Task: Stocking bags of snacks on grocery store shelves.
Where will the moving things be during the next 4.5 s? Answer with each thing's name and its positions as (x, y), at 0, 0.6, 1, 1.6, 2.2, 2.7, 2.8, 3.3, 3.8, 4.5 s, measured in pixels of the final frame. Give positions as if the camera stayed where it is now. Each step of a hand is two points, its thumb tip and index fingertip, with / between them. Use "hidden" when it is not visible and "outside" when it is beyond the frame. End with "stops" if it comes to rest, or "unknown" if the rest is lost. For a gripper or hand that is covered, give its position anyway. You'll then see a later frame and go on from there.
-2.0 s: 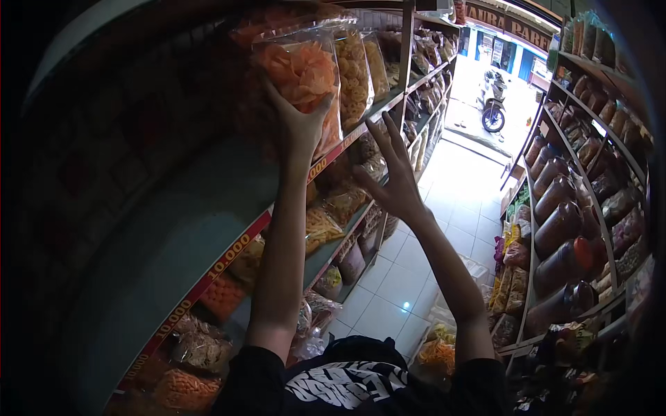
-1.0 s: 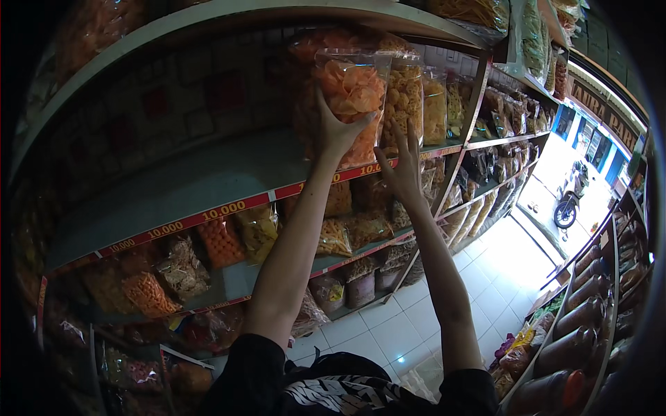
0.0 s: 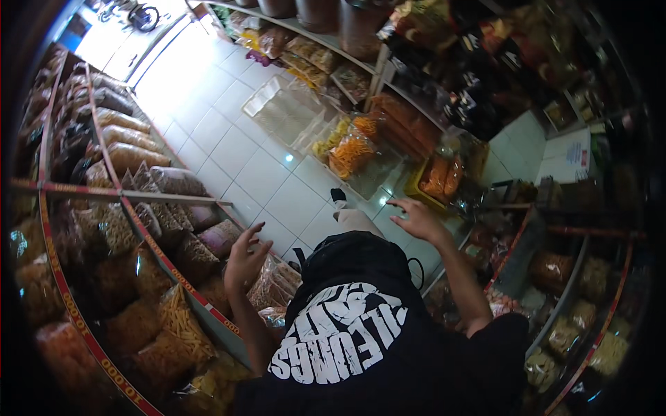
clear bag of orange snack sticks: hidden hidden (348, 171) (337, 187) (329, 190) (325, 183) (324, 184) (328, 179) (319, 175) (318, 172)
clear bag of orange snack sticks: (351, 154) (351, 154) (351, 154) (351, 154) (354, 154) (348, 151) (352, 150) (342, 169) (336, 171) (332, 161)
clear bag of orange snack sticks: (365, 127) (365, 127) (365, 127) (365, 127) (365, 127) (365, 127) (365, 127) (365, 127) (367, 128) (344, 153)
left hand: (270, 244)/(261, 225) (339, 190)/(335, 178) (340, 181)/(337, 175) (332, 187)/(325, 180) (319, 188)/(319, 185) (321, 180)/(315, 179) (318, 182)/(313, 182) (321, 170)/(330, 175) (312, 170)/(321, 174) (318, 175)/(322, 177)
right hand: (391, 222)/(387, 206) (380, 207)/(379, 202) (353, 167)/(364, 168) (346, 191)/(344, 186) (357, 164)/(367, 165) (349, 166)/(357, 158) (352, 164)/(360, 155) (355, 166)/(353, 166) (378, 131)/(387, 130) (363, 139)/(362, 144)

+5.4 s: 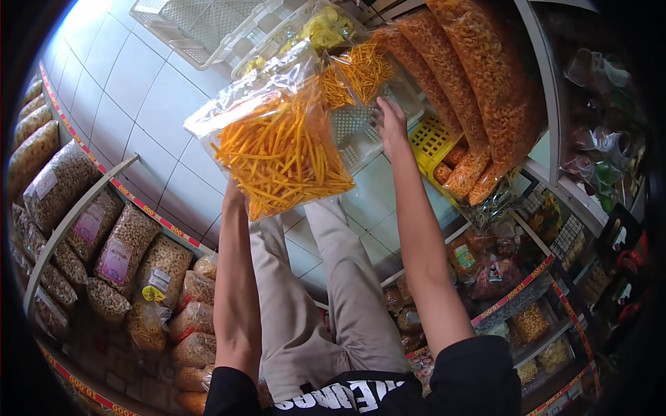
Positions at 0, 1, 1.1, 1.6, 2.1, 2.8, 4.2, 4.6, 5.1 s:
clear bag of orange snack sticks: (279, 148) (256, 168) (235, 191) hidden hidden outside outside stops
clear bag of orange snack sticks: (362, 71) (420, 171) (441, 222) outside outside hidden outside outside outside
left hand: (246, 162)/(253, 150) (223, 188)/(241, 167) (205, 214)/(225, 185) (171, 345)/(170, 317) outside outside outside unknown
right hand: (379, 98)/(378, 97) (430, 188)/(430, 154) (458, 223)/(461, 163) outside unknown

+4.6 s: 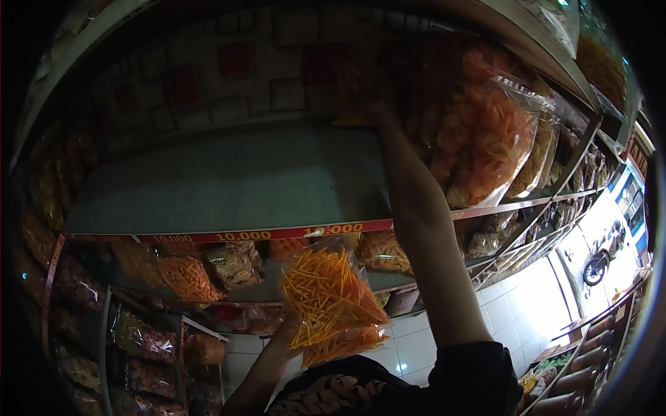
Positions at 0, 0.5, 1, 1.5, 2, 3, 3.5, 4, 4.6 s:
clear bag of orange snack sticks: hidden hidden hidden (349, 338) (308, 318) (283, 300) (276, 266) (343, 159) (249, 139)
clear bag of orange snack sticks: (328, 293) (329, 293) (329, 293) (341, 286) (386, 244) (367, 104) (362, 106) (366, 108) (370, 112)
right hand: (353, 104)/(361, 82) (348, 103)/(349, 78) (310, 219)/(323, 179) (344, 342)/(356, 255) (377, 305)/(455, 167) (364, 117)/(384, 83) (362, 115)/(376, 86) (328, 210)/(400, 84) (392, 141)/(382, 106)

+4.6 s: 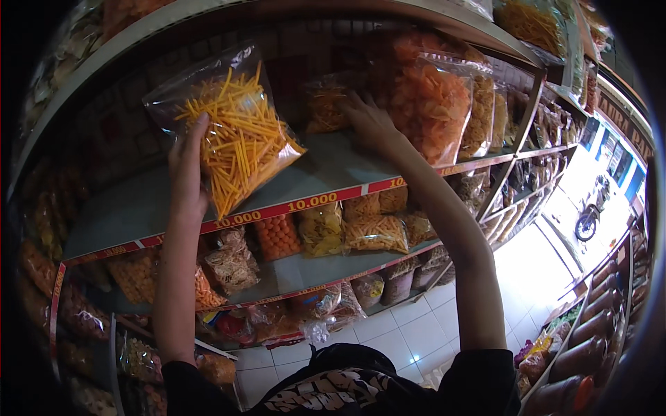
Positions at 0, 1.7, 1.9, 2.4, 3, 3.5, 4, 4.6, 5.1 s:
clear bag of orange snack sticks: (234, 135) (346, 118) (341, 117) (335, 116) (338, 117) (338, 117) (343, 120) hidden hidden
left hand: (201, 117)/(209, 117) (294, 79)/(324, 100) (295, 76)/(318, 101) (291, 78)/(284, 77) (304, 65)/(296, 65) (303, 68)/(305, 68) (316, 87)/(320, 79) (429, 323)/(443, 321) (440, 381)/(445, 383)
right hand: (353, 129)/(340, 101) (339, 138)/(369, 86) (337, 140)/(364, 91) (337, 138)/(359, 91) (336, 137)/(363, 94) (336, 139)/(361, 92) (352, 147)/(363, 100) outside/(446, 408) outside

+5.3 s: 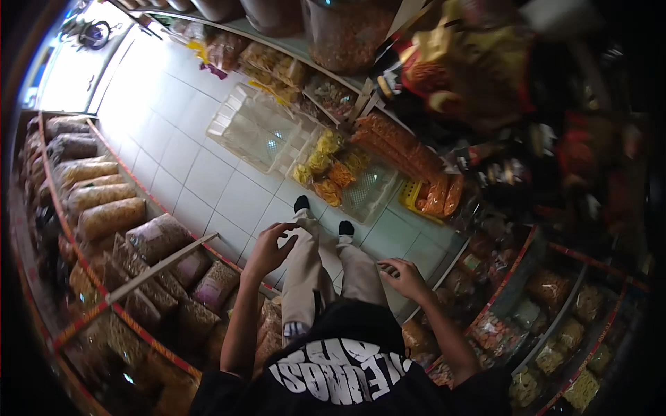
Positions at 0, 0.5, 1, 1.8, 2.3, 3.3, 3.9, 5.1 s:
clear bag of orange snack sticks: (340, 174) (340, 174) (354, 178) (313, 193) (298, 187) hidden hidden (324, 192)
clear bag of yellow snack sticks: (355, 162) (355, 162) (355, 162) (355, 162) (343, 175) (310, 200) (320, 183) (299, 202)
clear bag of yellow snack sticks: hidden hidden hidden hidden (347, 158) (347, 158) (347, 158) (356, 174)
left hand: (295, 238)/(296, 226) (312, 172)/(312, 168) (316, 194)/(315, 188) (313, 203)/(307, 190) (299, 190)/(291, 182) (305, 204)/(305, 195) (299, 189)/(291, 173) (273, 213)/(289, 202)
right hand: (382, 273)/(379, 264) (350, 186)/(363, 184) (375, 188)/(375, 186) (361, 186)/(364, 185) (358, 185)/(361, 183) (324, 175)/(331, 165) (327, 187)/(344, 166) (370, 172)/(370, 170)

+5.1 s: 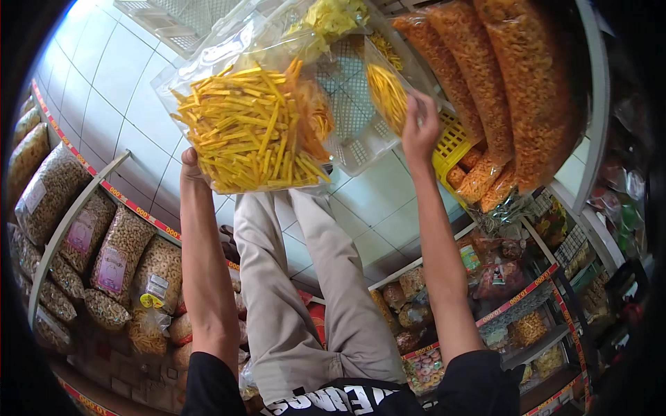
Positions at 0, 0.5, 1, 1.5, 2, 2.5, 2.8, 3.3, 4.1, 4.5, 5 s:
clear bag of orange snack sticks: (304, 109) hidden hidden hidden hidden hidden hidden hidden outside outside outside
clear bag of yellow snack sticks: (245, 127) (274, 110) hidden hidden hidden hidden hidden hidden hidden hidden hidden
clear bag of yellow snack sticks: (387, 96) (355, 203) (307, 163) (287, 146) (278, 139) (273, 150) (266, 183) (178, 350) outside hidden hidden
clear bag of yellow snack sticks: (386, 50) (386, 50) (386, 50) (386, 50) (391, 62) (381, 77) hidden hidden outside outside outside
left hand: (185, 149)/(226, 118) (247, 151)/(264, 111) (262, 153)/(279, 140) (230, 162)/(246, 148) (224, 174)/(239, 160) (231, 173)/(247, 159) (216, 199)/(237, 178) (170, 358)/(174, 331) outside outside outside
right hand: (413, 100)/(413, 95) (482, 76)/(459, 76) (367, 86)/(391, 56) (406, 93)/(416, 85) (396, 83)/(411, 74) (394, 80)/(397, 78) (489, 178)/(500, 163) unknown

